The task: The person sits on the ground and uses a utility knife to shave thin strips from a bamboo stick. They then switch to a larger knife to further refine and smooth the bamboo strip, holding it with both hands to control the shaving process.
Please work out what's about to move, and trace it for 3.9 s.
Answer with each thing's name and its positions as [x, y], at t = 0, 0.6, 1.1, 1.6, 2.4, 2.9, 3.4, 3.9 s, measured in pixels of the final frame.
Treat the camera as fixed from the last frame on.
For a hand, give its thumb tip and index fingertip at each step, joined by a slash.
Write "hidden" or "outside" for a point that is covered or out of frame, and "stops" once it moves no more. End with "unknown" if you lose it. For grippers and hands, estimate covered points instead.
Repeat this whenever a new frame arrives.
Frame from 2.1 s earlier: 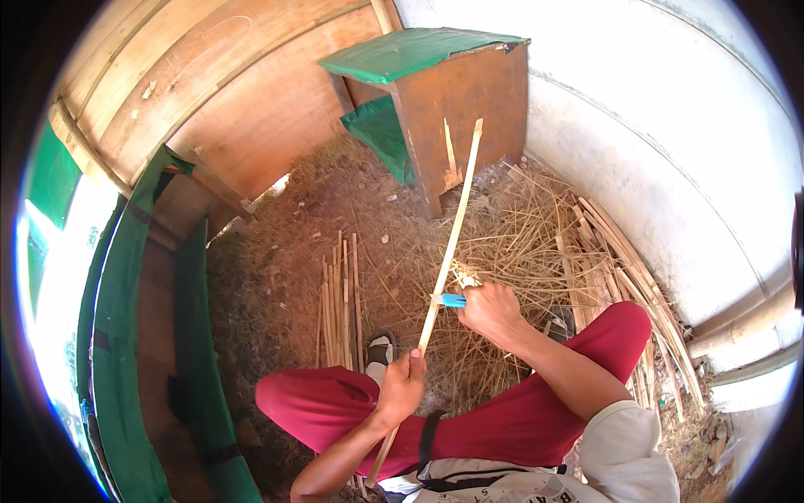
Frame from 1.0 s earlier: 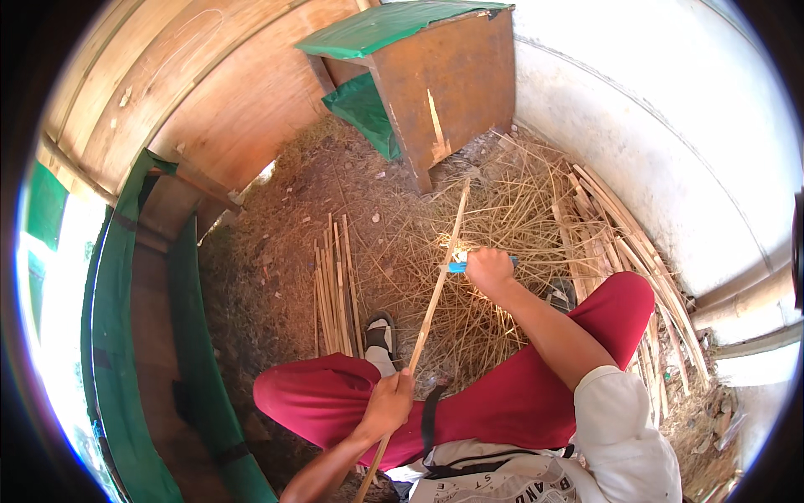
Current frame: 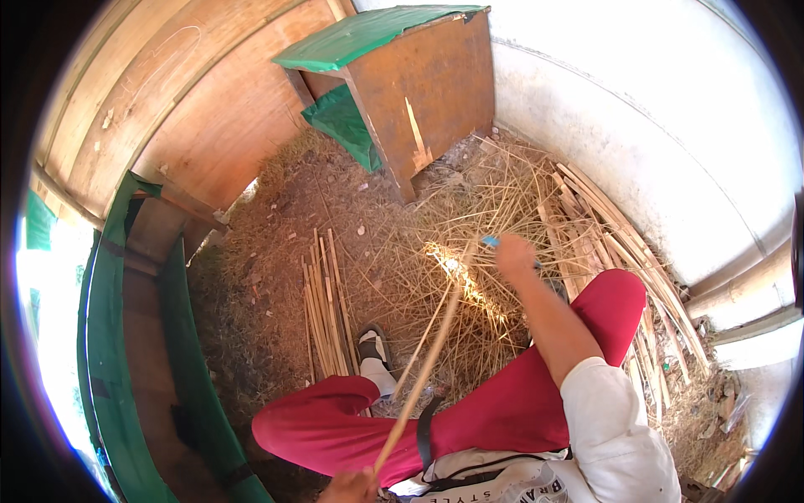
long bamboo strip: [427, 368] [378, 333] [399, 345] [415, 341] [423, 327] [424, 329] [427, 333] [436, 321]
blue utility knife: [495, 243] [485, 228] [474, 249] [477, 251] [477, 251] [477, 251] [488, 237] [495, 228]
left hand: [360, 460]/[366, 481] [350, 414]/[356, 439] [373, 407]/[370, 431] [377, 416]/[373, 439] [386, 418]/[386, 443] [388, 418]/[389, 442] [390, 406]/[400, 431] [400, 392]/[412, 416]
right hand: [508, 246]/[511, 248] [470, 241]/[485, 258] [444, 257]/[456, 276] [438, 267]/[440, 273] [438, 271]/[442, 277] [440, 273]/[442, 276] [453, 254]/[454, 259] [466, 238]/[461, 242]

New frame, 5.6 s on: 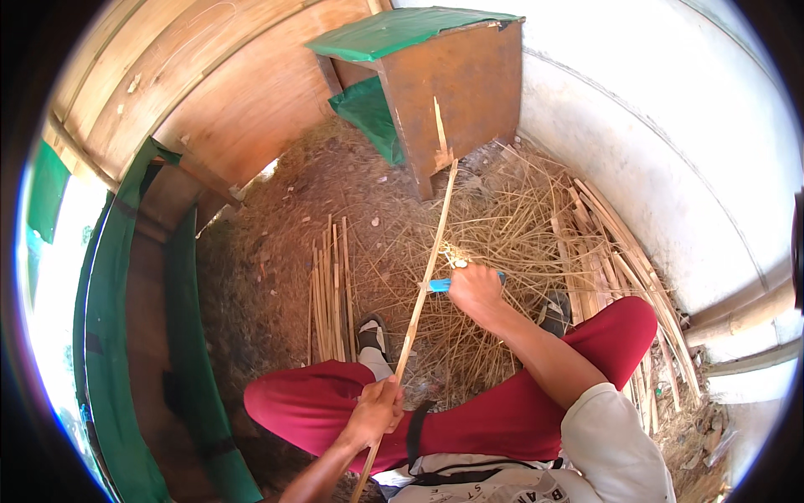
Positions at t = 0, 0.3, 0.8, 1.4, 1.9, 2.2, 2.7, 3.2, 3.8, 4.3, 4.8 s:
long bamboo strip: [412, 329] [410, 335] [428, 354] [421, 352] [417, 355] [399, 357] [301, 307] [376, 310] [382, 316] [397, 315] [387, 325]
blue utility knife: [446, 285] [447, 279] [495, 245] [516, 227] [527, 213] [529, 212] [515, 216] [493, 213] [493, 209] [487, 211] [498, 206]
left hand: [393, 375]/[397, 401] [392, 382]/[395, 408] [376, 442]/[378, 454] [350, 460]/[356, 453] [338, 465]/[339, 460] [315, 471]/[312, 472] [236, 457]/[233, 451] [275, 449]/[283, 440] [296, 445]/[299, 445] [309, 453]/[313, 449] [289, 447]/[300, 445]
right hand: [459, 284]/[463, 287] [461, 277]/[465, 280] [502, 246]/[505, 248] [523, 236]/[526, 237] [528, 226]/[535, 228] [532, 225]/[536, 227] [495, 208]/[494, 229] [469, 195]/[462, 207] [458, 212]/[460, 207] [470, 205]/[472, 201] [479, 198]/[479, 205]

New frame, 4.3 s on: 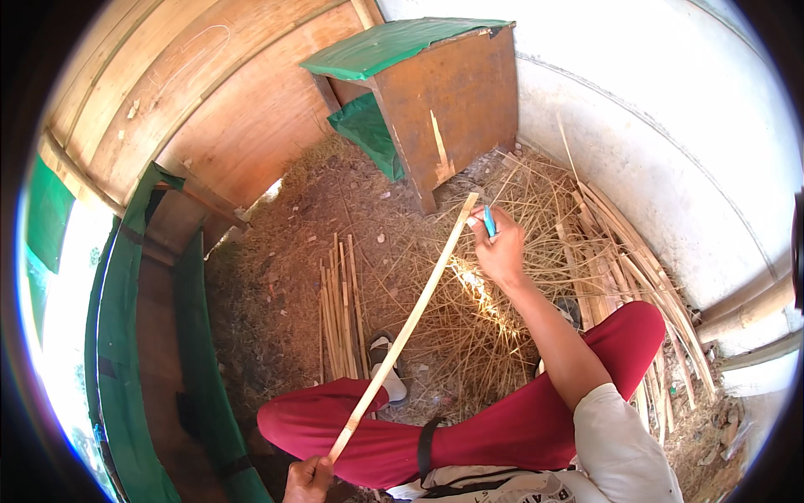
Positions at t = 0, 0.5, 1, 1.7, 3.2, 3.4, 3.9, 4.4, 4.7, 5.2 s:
long bamboo strip: [404, 334] [395, 344] [374, 313] [425, 330] [389, 343] [392, 334] [405, 341] [422, 306] [430, 274] [432, 264]
blue utility knife: [490, 225] [501, 220] [484, 232] [447, 314] [505, 277] [486, 299] [470, 274] [520, 236] [539, 226] [529, 224]
left hand: [323, 470]/[327, 466] [304, 464]/[315, 462] [361, 415]/[365, 418] [417, 383]/[420, 392] [351, 435]/[372, 452] [354, 421]/[370, 440] [370, 412]/[385, 433] [380, 370]/[374, 357] [369, 323]/[367, 313] [361, 309]/[359, 301]
right hand: [473, 220]/[474, 216] [481, 213]/[482, 219] [469, 252]/[489, 259] [462, 313]/[467, 317] [515, 288]/[521, 286] [499, 306]/[508, 303] [448, 283]/[464, 295] [487, 230]/[486, 236] [511, 206]/[509, 217] [502, 211]/[503, 230]

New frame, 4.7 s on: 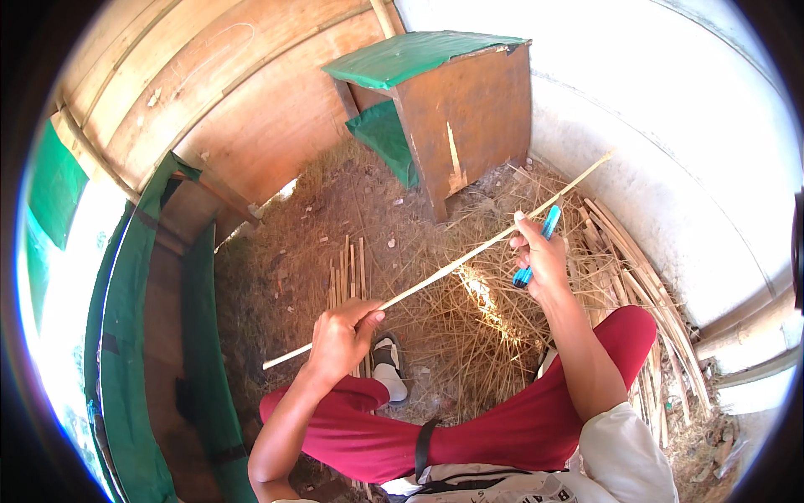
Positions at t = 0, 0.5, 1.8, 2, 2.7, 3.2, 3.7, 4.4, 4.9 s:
long bamboo strip: [440, 274] [442, 265] [428, 274] [430, 271] [449, 239] [481, 198] [435, 230] [422, 251] [416, 268]
blue utility knife: [544, 235] [534, 233] [478, 268] [483, 264] [508, 247] [505, 244] [487, 258] [481, 263] [466, 271]
left hand: [380, 316]/[379, 307] [373, 304]/[371, 295] [348, 301]/[357, 290] [352, 304]/[354, 290] [421, 336]/[400, 312] [485, 297]/[478, 266] [295, 181]/[310, 141] [226, 232]/[255, 195] [180, 220]/[206, 264]
right hand: [518, 215]/[516, 226] [510, 220]/[510, 237] [472, 273]/[463, 259] [477, 269]/[469, 257] [486, 254]/[484, 248] [489, 231]/[476, 225] [466, 257]/[457, 249] [462, 261]/[454, 254] [449, 272]/[445, 262]

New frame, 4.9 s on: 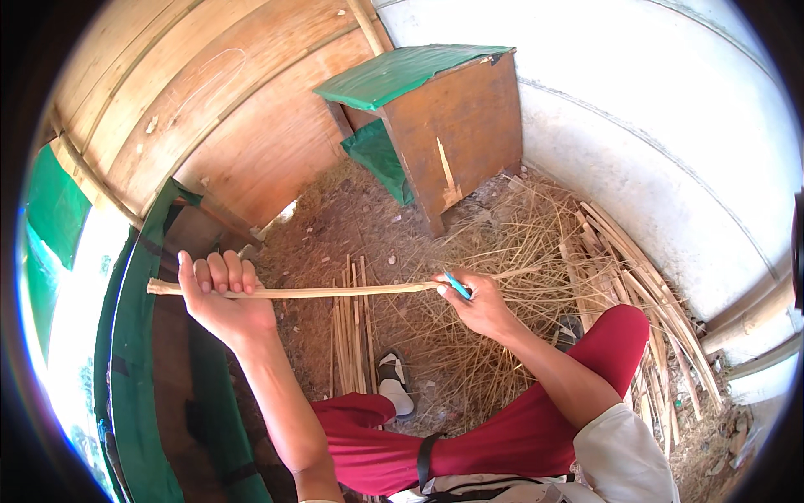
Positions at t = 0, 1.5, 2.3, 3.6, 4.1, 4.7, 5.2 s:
long bamboo strip: [404, 288] [430, 304] [422, 367] [409, 373] [393, 336] [398, 322] [385, 346]
blue utility knife: [459, 287] [468, 287] [455, 320] [503, 259] [462, 295] [535, 269] [526, 254]
left hand: [180, 253]/[206, 292] [402, 379]/[404, 378] [410, 421]/[409, 428] [369, 467]/[374, 476] [352, 398]/[348, 391] [338, 379]/[336, 368] [318, 414]/[314, 406]
right hand: [441, 288]/[437, 279] [467, 289]/[475, 292] [464, 318]/[469, 321] [490, 260]/[497, 274] [436, 290]/[441, 307] [527, 238]/[516, 246] [513, 228]/[511, 229]

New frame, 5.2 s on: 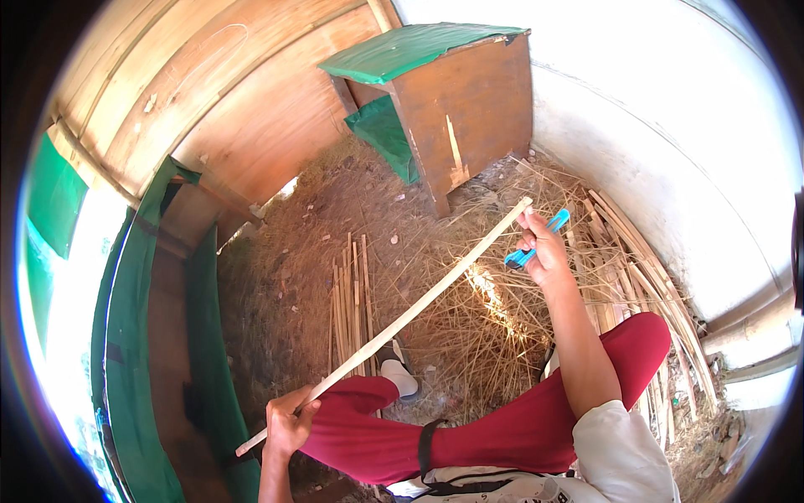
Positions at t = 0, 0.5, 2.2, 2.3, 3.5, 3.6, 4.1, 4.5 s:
long bamboo strip: [391, 331] [383, 338] [332, 278] [341, 279] [371, 245] [355, 254] [431, 232] [439, 225]
blue utility knife: [539, 239] [544, 233] [493, 256] [494, 255] [470, 347] [470, 420] [485, 455] [485, 455]
left hand: [318, 401]/[314, 393] [321, 400]/[322, 396] [295, 356]/[290, 351] [301, 352]/[296, 346] [181, 11]/[161, 81] [132, 24]/[108, 96] [303, 35]/[297, 79] [333, 18]/[332, 60]
right hand: [527, 212]/[524, 213] [532, 211]/[531, 215] [470, 249]/[465, 250] [466, 246]/[460, 246] [460, 381]/[466, 333] [472, 446]/[473, 419] [654, 389]/[667, 361] [572, 434]/[579, 431]

